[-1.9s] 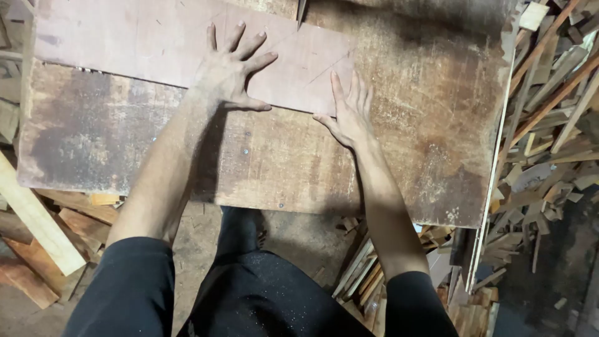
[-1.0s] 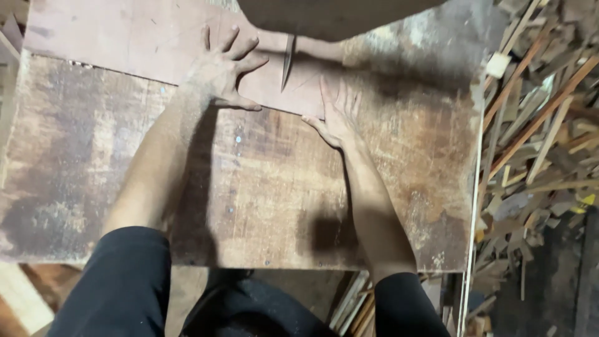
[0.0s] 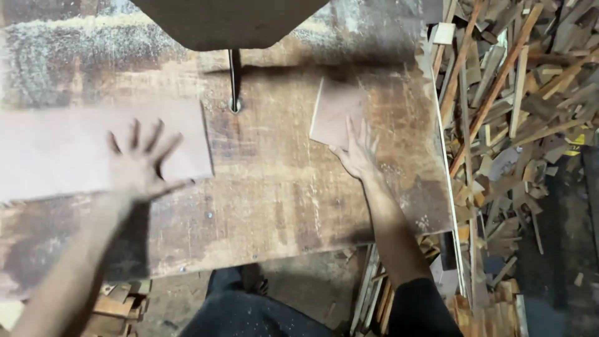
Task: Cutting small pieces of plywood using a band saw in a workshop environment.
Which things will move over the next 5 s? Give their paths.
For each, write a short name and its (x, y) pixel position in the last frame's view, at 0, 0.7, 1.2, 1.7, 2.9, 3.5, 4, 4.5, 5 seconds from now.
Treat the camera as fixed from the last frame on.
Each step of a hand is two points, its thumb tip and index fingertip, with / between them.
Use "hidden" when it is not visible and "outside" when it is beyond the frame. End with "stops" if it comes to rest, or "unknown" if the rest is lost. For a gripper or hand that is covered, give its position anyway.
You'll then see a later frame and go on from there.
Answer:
long pink plywood board: (89, 150) (183, 189) (199, 147) (205, 123) (197, 98) (195, 66) (99, 143) (76, 169) (76, 169)
small plywood piece with pencil line: (338, 114) (363, 122) stops
small pink plywood piece: hidden hidden hidden hidden hidden hidden (265, 143) (216, 146) (215, 118)
left hand: (191, 186)/(179, 134) (236, 240)/(231, 190) (227, 192)/(223, 139) (226, 167)/(221, 117) (219, 138)/(216, 88) (220, 101)/(216, 54) (161, 173)/(151, 120) (233, 194)/(224, 148) (230, 161)/(224, 118)
right hand: (330, 149)/(350, 116) (271, 233)/(277, 194) (280, 182)/(287, 145) (285, 161)/(292, 126) (278, 135)/(286, 101) (275, 100)/(284, 67) (288, 177)/(287, 150) (233, 190)/(239, 156) (233, 158)/(238, 128)

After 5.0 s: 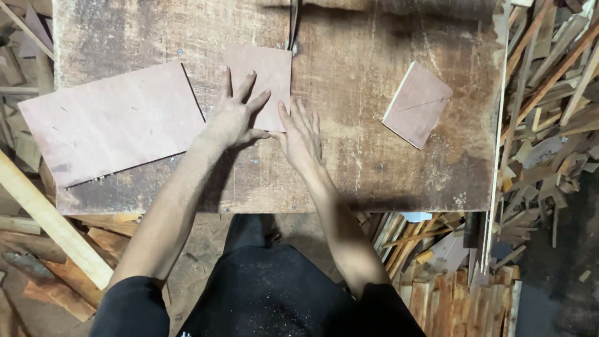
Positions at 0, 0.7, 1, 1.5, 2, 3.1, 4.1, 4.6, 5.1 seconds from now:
small pink plywood piece: (257, 88) (258, 73) (257, 65) (258, 47) (251, 47) (286, 163) (292, 115) (303, 168) (311, 107)
left hand: (268, 139)/(268, 90) (268, 126)/(266, 77) (268, 121)/(266, 70) (270, 103)/(267, 48) (260, 102)/(259, 51) (264, 194)/(270, 146) (262, 126)/(264, 89) (293, 192)/(274, 140) (287, 143)/(279, 104)
right hand: (271, 135)/(281, 102) (270, 122)/(282, 89) (269, 115)/(280, 82) (273, 97)/(282, 73) (328, 239)/(336, 228) (309, 207)/(305, 164) (301, 165)/(302, 134) (307, 215)/(306, 161) (313, 146)/(318, 112)

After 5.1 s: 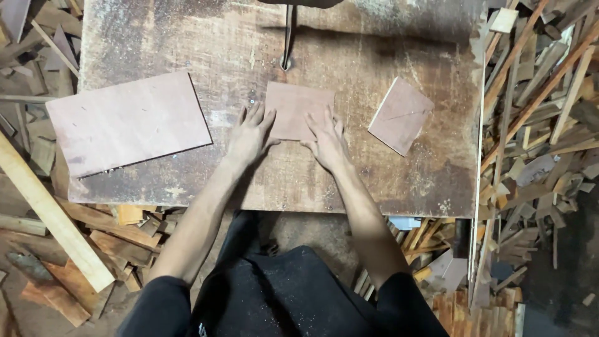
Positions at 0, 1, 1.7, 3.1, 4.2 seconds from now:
small pink plywood piece: (299, 112) (303, 77) (286, 158) (275, 136) (286, 87)
left hand: (278, 143)/(272, 109) (281, 109)/(276, 78) (247, 151)/(243, 129) (275, 181)/(256, 136) (267, 105)/(265, 72)
right hand: (302, 146)/(306, 116) (306, 111)/(308, 79) (281, 201)/(294, 172) (296, 160)/(296, 133) (305, 119)/(301, 89)

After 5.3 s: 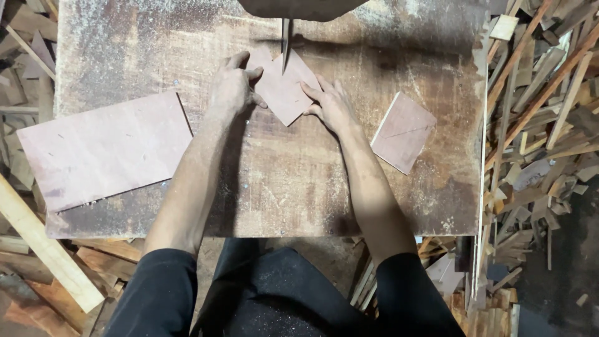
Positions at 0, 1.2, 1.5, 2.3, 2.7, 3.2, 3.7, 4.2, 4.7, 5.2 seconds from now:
small plywood piece with pencil line: (403, 132) (403, 132) (403, 132) (403, 132) (403, 132) (401, 168) (282, 217) (295, 163) (297, 146) (296, 143)
small pink plywood piece: (284, 86) (231, 42) (197, 89) stops
triangular plywood piece: hidden (314, 90) (318, 177) (314, 311) hidden hidden hidden hidden hidden hidden
left hand: (261, 76)/(247, 56) (226, 33)/(214, 18) (220, 122)/(204, 95) (283, 216)/(284, 201) (308, 249)/(317, 234) (301, 271)/(315, 250) (291, 260)/(276, 206) (270, 189)/(265, 162) (268, 172)/(263, 149) (268, 169)/(264, 147)
right hand: (304, 116)/(300, 82) (318, 110)/(319, 85) (315, 196)/(333, 179) (319, 323)/(315, 316) outside (376, 186)/(418, 172) (295, 238)/(311, 206) (299, 193)/(310, 165) (301, 177)/(312, 148) (301, 174)/(311, 145)

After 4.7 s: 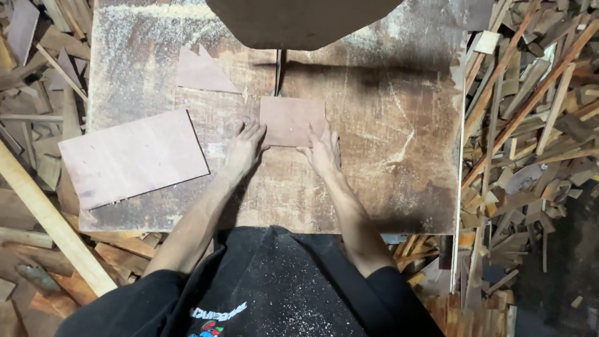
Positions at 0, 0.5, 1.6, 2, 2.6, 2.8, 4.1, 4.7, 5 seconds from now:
small plywood piece with pencil line: (292, 122) (292, 116) (280, 164) (289, 175) (284, 163) (282, 153) (279, 110) (275, 88) (281, 76)
small pink plywood piece: (201, 72) (201, 72) (201, 72) (201, 72) (201, 72) (201, 72) (201, 72) (199, 61) (197, 52)
left hand: (267, 146)/(262, 125) (267, 144)/(264, 124) (266, 163)/(252, 136) (289, 185)/(268, 148) (260, 176)/(267, 151) (260, 166)/(264, 141) (253, 124)/(261, 103) (253, 94)/(256, 77) (258, 61)/(253, 49)
right hand: (297, 152)/(306, 125) (297, 149)/(306, 122) (295, 189)/(305, 158) (303, 192)/(318, 160) (303, 192)/(306, 160) (299, 180)/(298, 153) (298, 144)/(293, 115) (297, 122)/(293, 92) (299, 103)/(297, 75)

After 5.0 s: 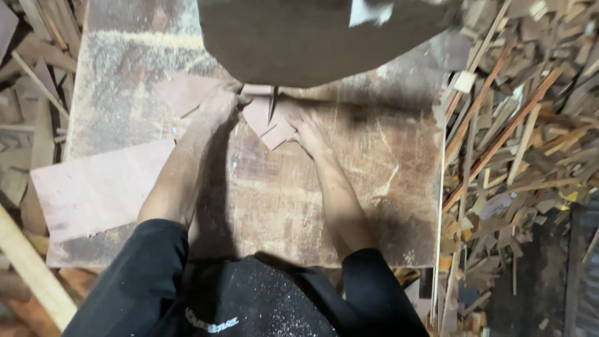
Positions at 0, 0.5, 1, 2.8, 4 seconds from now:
long pink plywood board: (103, 189) (103, 189) (103, 189) (103, 189) (258, 207)
small plywood piece with pencil line: (272, 120) (272, 128) (253, 236) hidden hidden
small pink plywood piece: (185, 92) (185, 119) stops
left hand: (249, 102)/(244, 89) (249, 112)/(247, 98) (235, 234)/(229, 207) (100, 252)/(73, 251) (240, 272)/(233, 220)
right hand: (288, 140)/(287, 113) (290, 153)/(292, 127) (272, 232)/(280, 214) (349, 324)/(360, 320) (284, 266)/(297, 238)

